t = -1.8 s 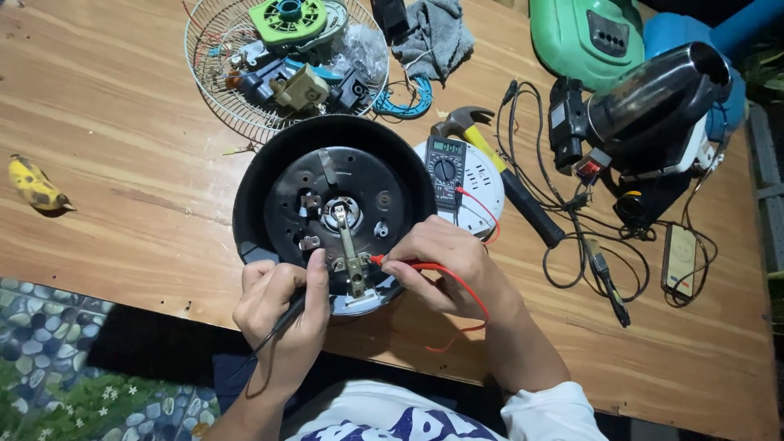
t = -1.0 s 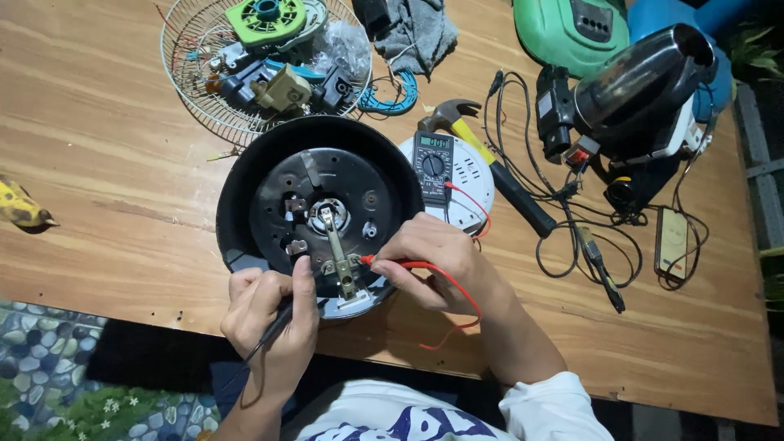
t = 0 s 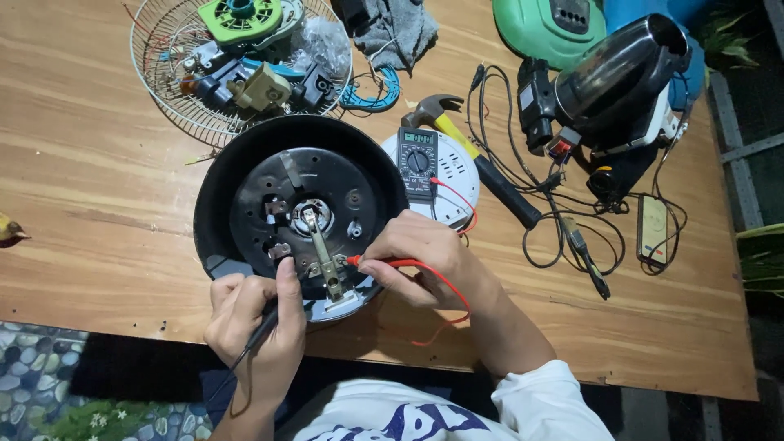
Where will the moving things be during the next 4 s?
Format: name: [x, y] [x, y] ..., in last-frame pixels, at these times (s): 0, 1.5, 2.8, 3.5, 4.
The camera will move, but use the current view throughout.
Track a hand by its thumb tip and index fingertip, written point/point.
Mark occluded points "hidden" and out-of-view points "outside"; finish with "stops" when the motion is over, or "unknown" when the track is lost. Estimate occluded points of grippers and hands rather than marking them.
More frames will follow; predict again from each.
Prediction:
red multimeter probe: [374, 262] [373, 262] [366, 266] [371, 260] [390, 241]
right hand: [364, 264]/[369, 265] [363, 262]/[368, 266] [361, 266]/[354, 273] [367, 260]/[361, 269] [386, 235]/[378, 241]

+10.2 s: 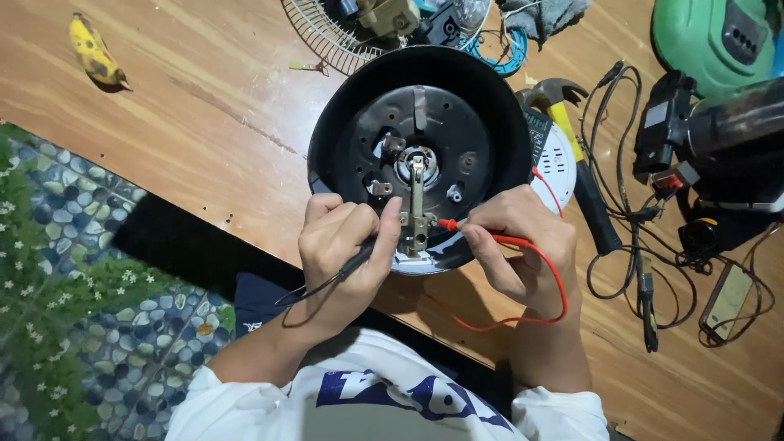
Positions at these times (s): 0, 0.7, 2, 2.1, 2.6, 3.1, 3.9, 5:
left hand: [399, 203]/[377, 251] [397, 201]/[375, 252] [393, 199]/[378, 247] [379, 202]/[370, 249] [394, 197]/[379, 243] [386, 202]/[373, 251] [399, 203]/[379, 251] [399, 204]/[377, 252]

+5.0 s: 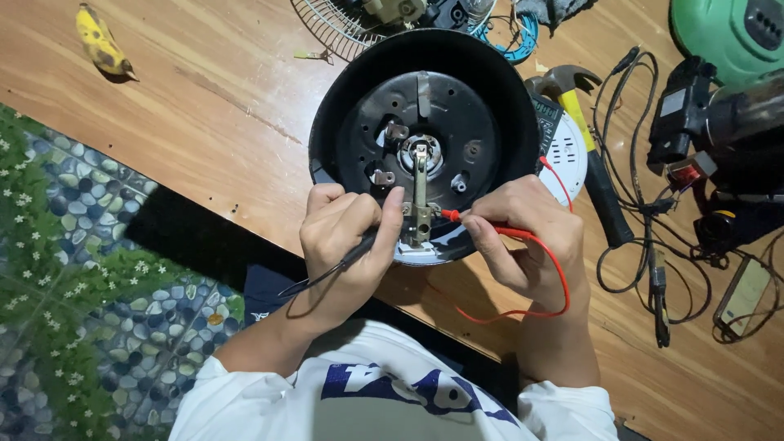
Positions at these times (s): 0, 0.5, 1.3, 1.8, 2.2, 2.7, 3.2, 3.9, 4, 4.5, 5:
red multimeter probe: [473, 223] [472, 224] [473, 223] [472, 224] [472, 222] [472, 223] [471, 223] [471, 223] [472, 223] [473, 223] [509, 197]
right hand: [473, 217]/[463, 224] [475, 218]/[463, 227] [474, 217]/[464, 226] [475, 217]/[463, 226] [474, 215]/[463, 225] [472, 218]/[462, 225] [472, 219]/[462, 224] [474, 219]/[462, 224] [473, 219]/[461, 224] [474, 218]/[464, 225] [514, 195]/[505, 201]

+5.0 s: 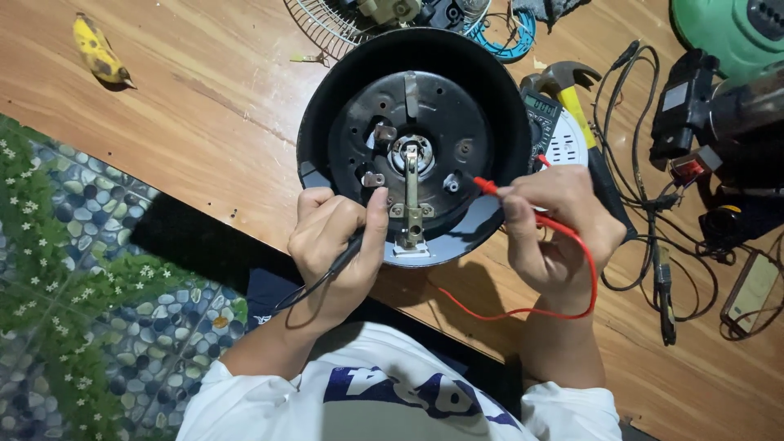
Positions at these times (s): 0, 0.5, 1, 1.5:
red multimeter probe: [505, 198] [510, 181] [491, 207] [471, 228]
left hand: [383, 192]/[374, 238] [389, 192]/[380, 238] [390, 197]/[379, 245] [400, 201]/[379, 247]
right hand: [509, 196]/[501, 202] [509, 171]/[501, 173] [496, 197]/[483, 211] [468, 219]/[465, 234]

